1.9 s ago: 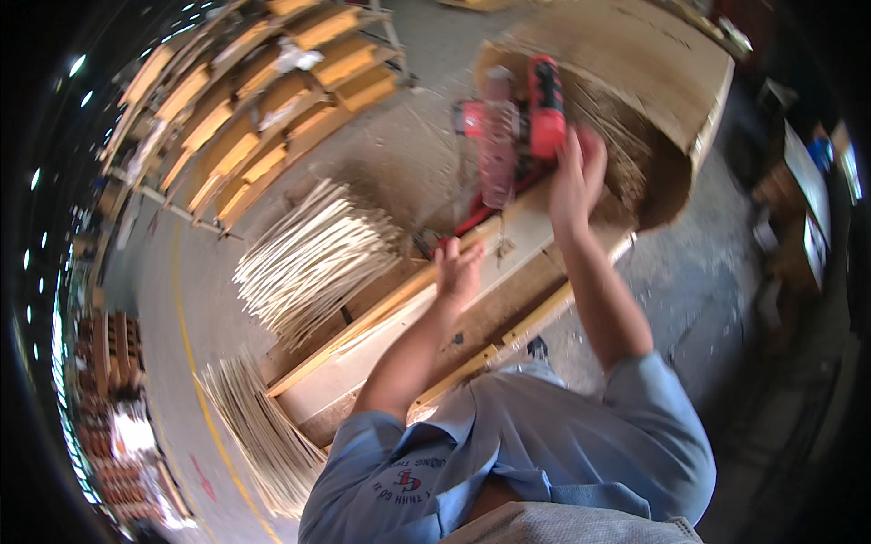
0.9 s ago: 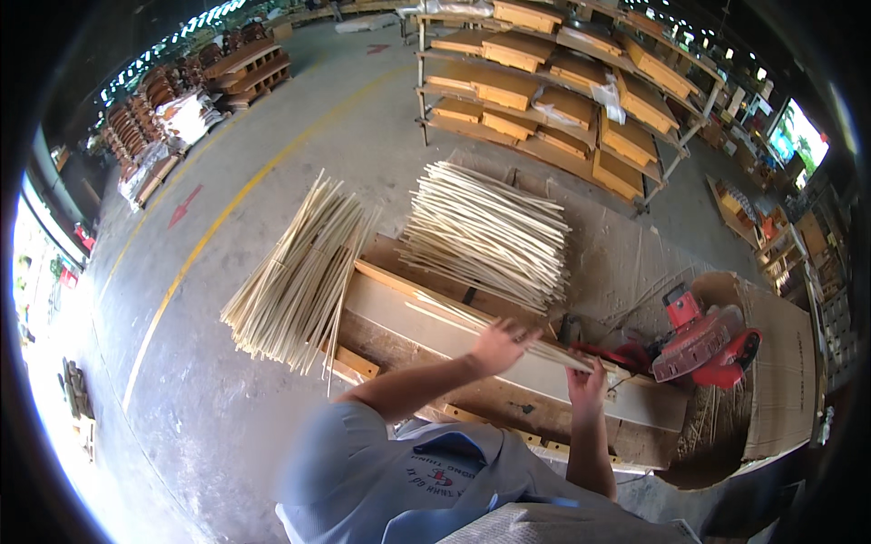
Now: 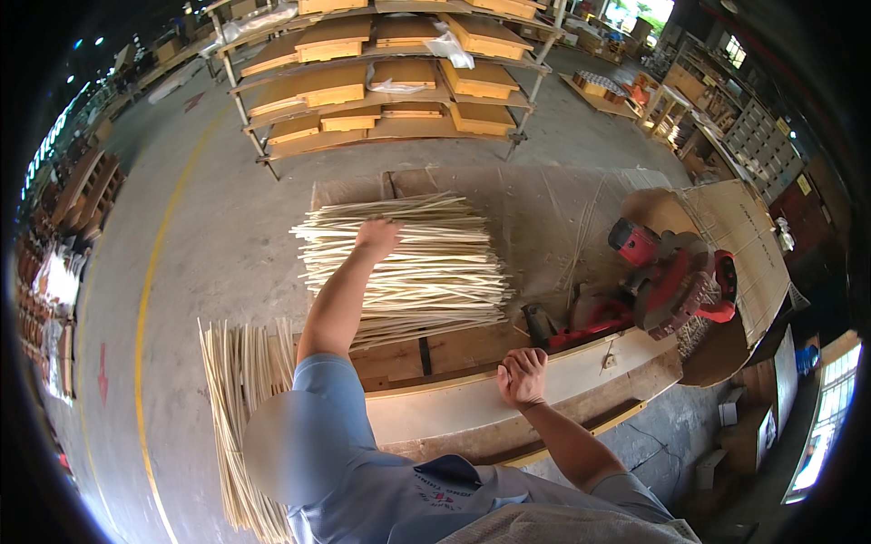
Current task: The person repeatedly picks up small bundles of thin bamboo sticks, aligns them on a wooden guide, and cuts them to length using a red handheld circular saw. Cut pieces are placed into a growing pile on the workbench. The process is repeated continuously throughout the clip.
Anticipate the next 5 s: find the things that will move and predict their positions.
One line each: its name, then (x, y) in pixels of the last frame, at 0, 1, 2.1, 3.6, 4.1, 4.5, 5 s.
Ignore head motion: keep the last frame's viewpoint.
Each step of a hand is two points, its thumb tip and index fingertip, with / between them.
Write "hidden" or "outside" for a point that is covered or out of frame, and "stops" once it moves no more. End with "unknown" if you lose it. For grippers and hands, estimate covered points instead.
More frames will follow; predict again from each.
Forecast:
small bundle of thin bamboo sticks: hidden (299, 422) (316, 425) (316, 426) (309, 416) (340, 410) (497, 365)
left hand: (403, 241)/(404, 224) (306, 447)/(289, 431) (332, 447)/(304, 432) (327, 445)/(319, 438) (322, 444)/(309, 437) (330, 453)/(306, 441) (553, 408)/(537, 377)
right hand: (499, 366)/(506, 366) (328, 430)/(335, 436) (330, 423)/(342, 423) (319, 430)/(324, 427) (301, 417)/(307, 417) (357, 427)/(346, 430) (493, 429)/(479, 420)

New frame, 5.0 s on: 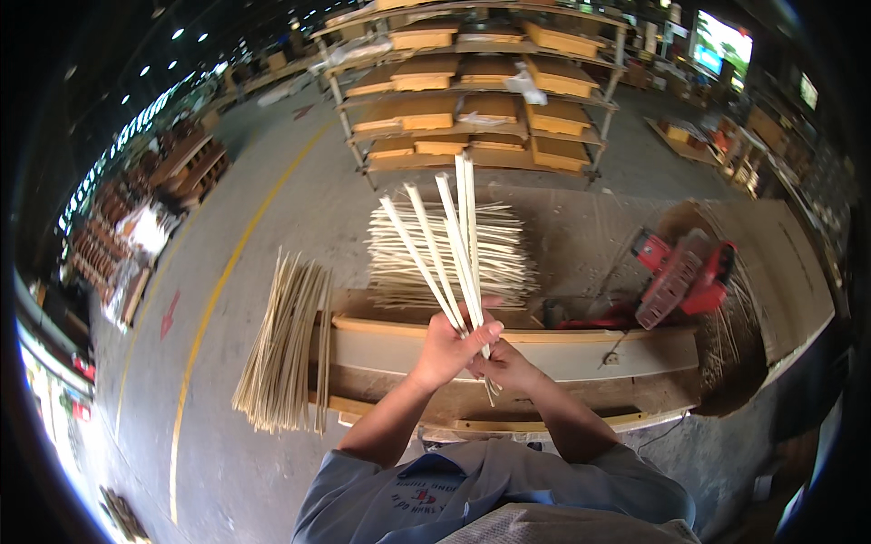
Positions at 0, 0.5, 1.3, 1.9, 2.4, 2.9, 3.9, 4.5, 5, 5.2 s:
small bundle of thin bamboo sticks: (460, 283) (514, 326) (476, 324) (478, 323) (494, 327) (503, 310) (504, 292) (508, 299) (517, 302) (513, 304)
left hand: (496, 327)/(494, 305) (551, 351)/(552, 340) (440, 250)/(455, 259) (427, 259)/(444, 264) (487, 306)/(488, 297) (501, 305)/(489, 301) (541, 312)/(528, 333) (545, 322)/(531, 337) stops
right hand: (462, 362)/(456, 355) (500, 373)/(494, 356) (539, 317)/(488, 360) (497, 355)/(495, 361) (497, 338)/(496, 350) (531, 290)/(498, 329) (488, 339)/(493, 334) (490, 341)/(496, 330) (490, 341)/(495, 324) (488, 341)/(493, 330)

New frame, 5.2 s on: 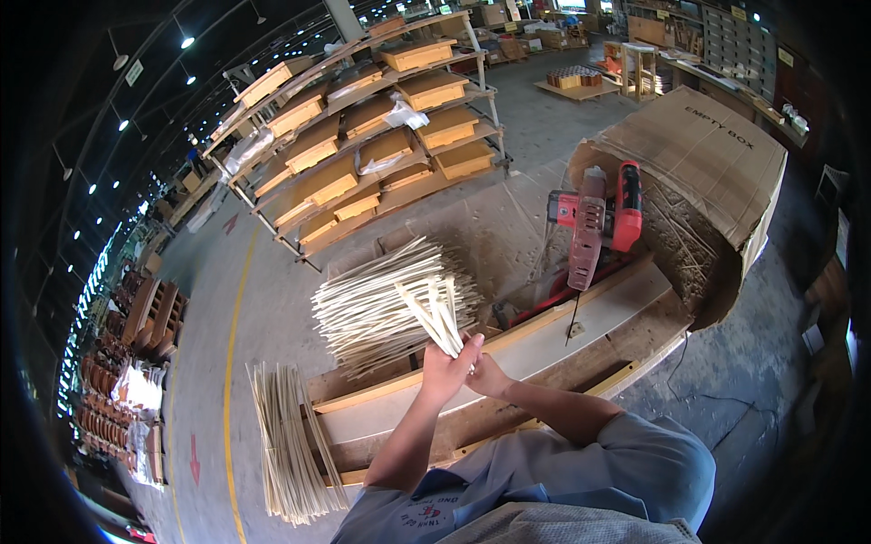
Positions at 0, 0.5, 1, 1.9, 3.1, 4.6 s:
small bundle of thin bamboo sticks: (445, 330) (423, 334) (500, 384) (516, 373) stops
left hand: (474, 338)/(472, 356) (466, 364)/(466, 359) (507, 388)/(496, 384) (503, 381)/(495, 394) (502, 371)/(496, 385) (510, 373)/(501, 385)
right hand: (448, 370)/(450, 358) (494, 358)/(504, 354) (547, 355)/(550, 353) (552, 334)/(549, 340) (549, 337)/(549, 350) (544, 339)/(541, 340)

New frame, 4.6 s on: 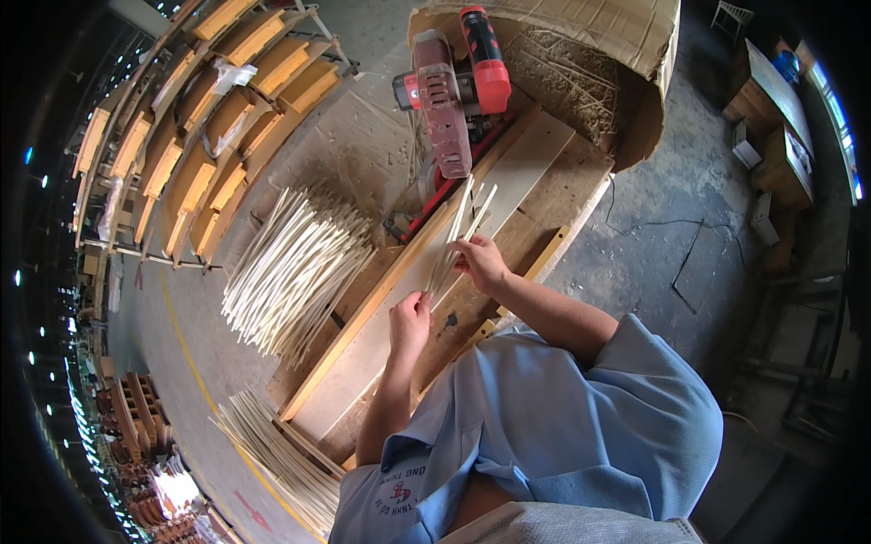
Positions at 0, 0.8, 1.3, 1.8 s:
left hand: (431, 292)/(429, 307) (429, 290)/(432, 303) (413, 286)/(415, 298) (415, 286)/(412, 304)
right hand: (450, 240)/(449, 240) (447, 239)/(447, 243) (449, 230)/(441, 253) (467, 225)/(476, 228)

